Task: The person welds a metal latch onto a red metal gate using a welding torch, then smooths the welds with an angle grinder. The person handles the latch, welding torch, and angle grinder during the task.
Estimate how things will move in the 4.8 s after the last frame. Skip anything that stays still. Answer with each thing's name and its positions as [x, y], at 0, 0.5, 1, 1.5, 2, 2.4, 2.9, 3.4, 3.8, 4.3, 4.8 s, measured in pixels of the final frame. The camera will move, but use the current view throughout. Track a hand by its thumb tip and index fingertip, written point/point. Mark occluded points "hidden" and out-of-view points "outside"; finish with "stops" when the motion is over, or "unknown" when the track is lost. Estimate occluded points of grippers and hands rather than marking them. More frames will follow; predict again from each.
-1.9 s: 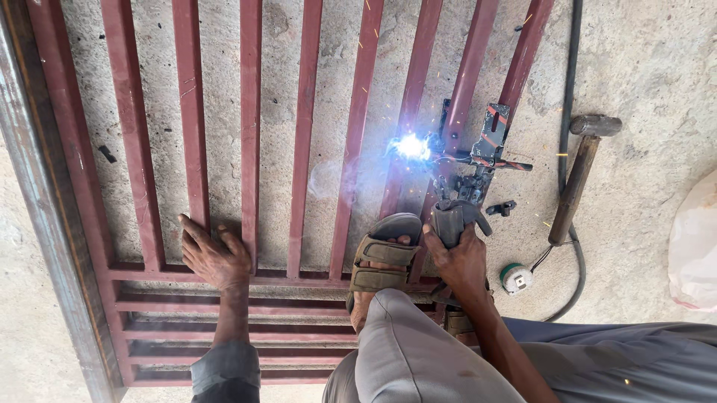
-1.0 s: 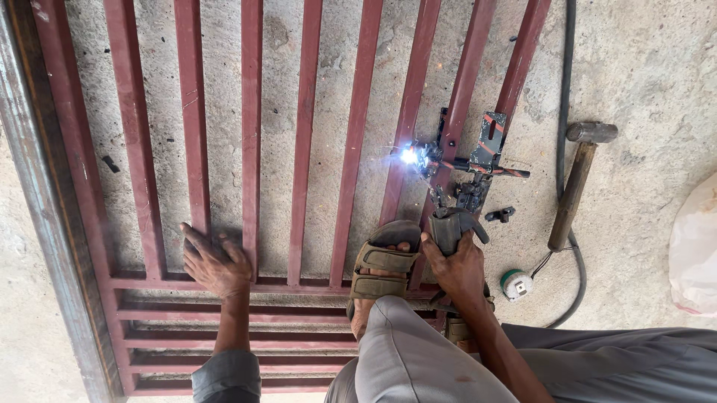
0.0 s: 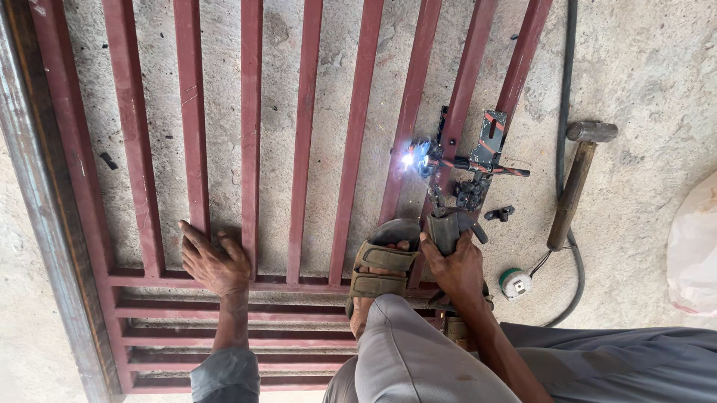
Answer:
right hand: [421, 239]/[423, 226] [425, 241]/[417, 230] [425, 242]/[415, 230] [426, 240]/[450, 235] [425, 242]/[454, 243] [423, 247]/[434, 238] [422, 244]/[436, 233] [425, 241]/[429, 230] [426, 235]/[453, 231] [427, 235]/[426, 221] [432, 235]/[417, 220]

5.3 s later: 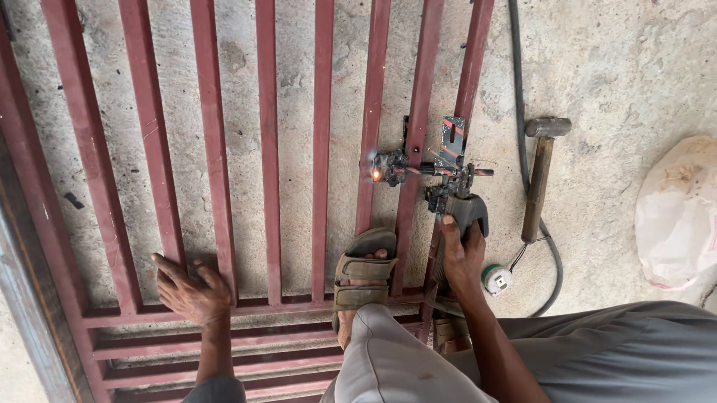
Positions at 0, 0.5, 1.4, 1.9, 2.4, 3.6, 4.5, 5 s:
black welding torch (electrode holder): [462, 216] [445, 213] [446, 216] [447, 215] [446, 215] [444, 215] [492, 209] [478, 199]
right hand: [445, 214]/[449, 214] [427, 213]/[432, 224] [427, 215]/[434, 224] [430, 216]/[435, 227] [427, 215]/[434, 228] [426, 216]/[438, 220] [483, 229]/[488, 211] [472, 214]/[474, 194]

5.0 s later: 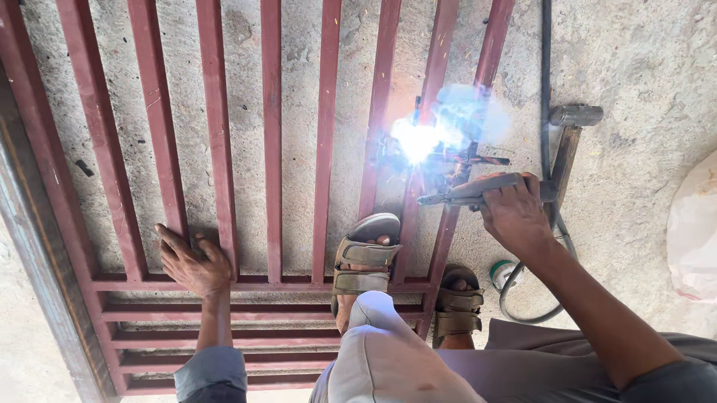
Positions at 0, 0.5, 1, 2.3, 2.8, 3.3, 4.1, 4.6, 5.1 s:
black welding torch (electrode holder): [488, 189] [484, 189] [483, 190] [483, 189] [481, 190] [482, 188] [481, 188] [481, 187] [703, 205]
right hand: [481, 205]/[484, 183] [481, 207]/[488, 187] [478, 205]/[488, 190] [474, 207]/[484, 186] [477, 207]/[479, 188] [473, 205]/[481, 185] [475, 206]/[481, 184] [473, 204]/[481, 183] [637, 225]/[683, 223]

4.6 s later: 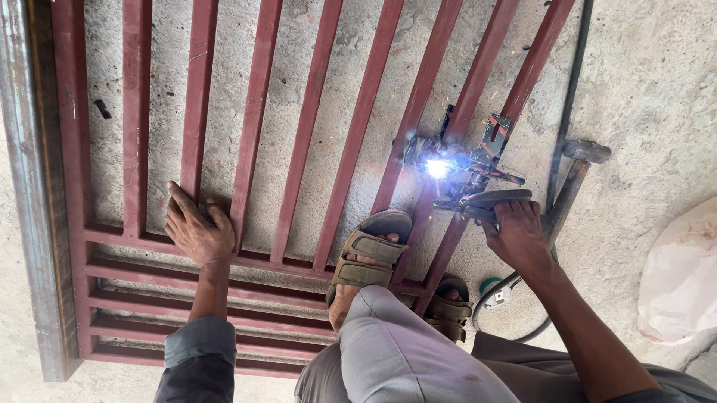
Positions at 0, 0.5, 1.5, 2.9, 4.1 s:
black welding torch (electrode holder): [491, 205] [685, 255] [569, 274] stops
black metal sliding latch with red stripes: [474, 166] [474, 166] [479, 166] [460, 167] [430, 167]
left hand: [209, 194]/[161, 175] [208, 191]/[160, 173] [214, 181]/[165, 171] [207, 196]/[167, 188] [412, 206]/[395, 195]
right hand: [482, 219]/[493, 201] [625, 264]/[664, 269] [513, 144]/[489, 127] [443, 225]/[457, 223] [711, 367]/outside

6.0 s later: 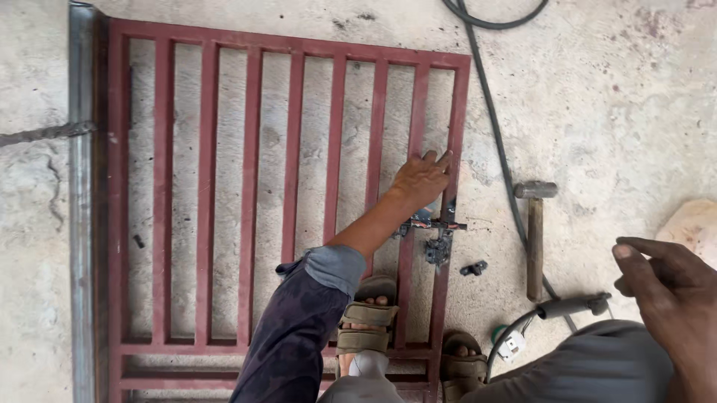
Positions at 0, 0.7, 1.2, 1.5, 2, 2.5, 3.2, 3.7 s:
black metal sliding latch with red stripes: [426, 223] [413, 222] [408, 218] stops
left hand: [443, 179]/[442, 175] [407, 179]/[413, 148] [296, 317]/[265, 300] [281, 314]/[278, 311] [280, 327]/[282, 326] [285, 321]/[280, 332] [281, 321]/[274, 329] [282, 316]/[279, 321]
right hand: [624, 255]/[633, 250] [642, 286]/[649, 284] unknown

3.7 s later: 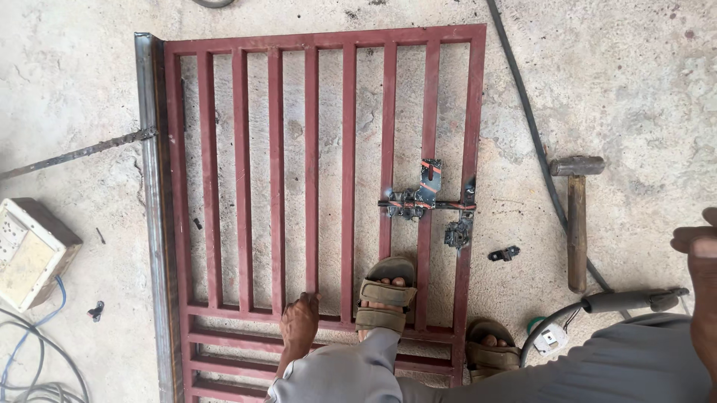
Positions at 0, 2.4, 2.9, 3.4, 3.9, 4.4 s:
red and black angle grinder: hidden outside [395, 168] [379, 169] [528, 78] [470, 142]
left hand: [313, 293]/[312, 298] outside [394, 247]/[356, 179] [458, 261]/[442, 190] [383, 307]/[382, 290] [350, 335]/[349, 321]
right hand: [691, 243]/[687, 237] [327, 177]/[312, 155] [420, 112]/[428, 86] [516, 119]/[518, 114] [571, 86]/[595, 48] [489, 162]/[479, 105]

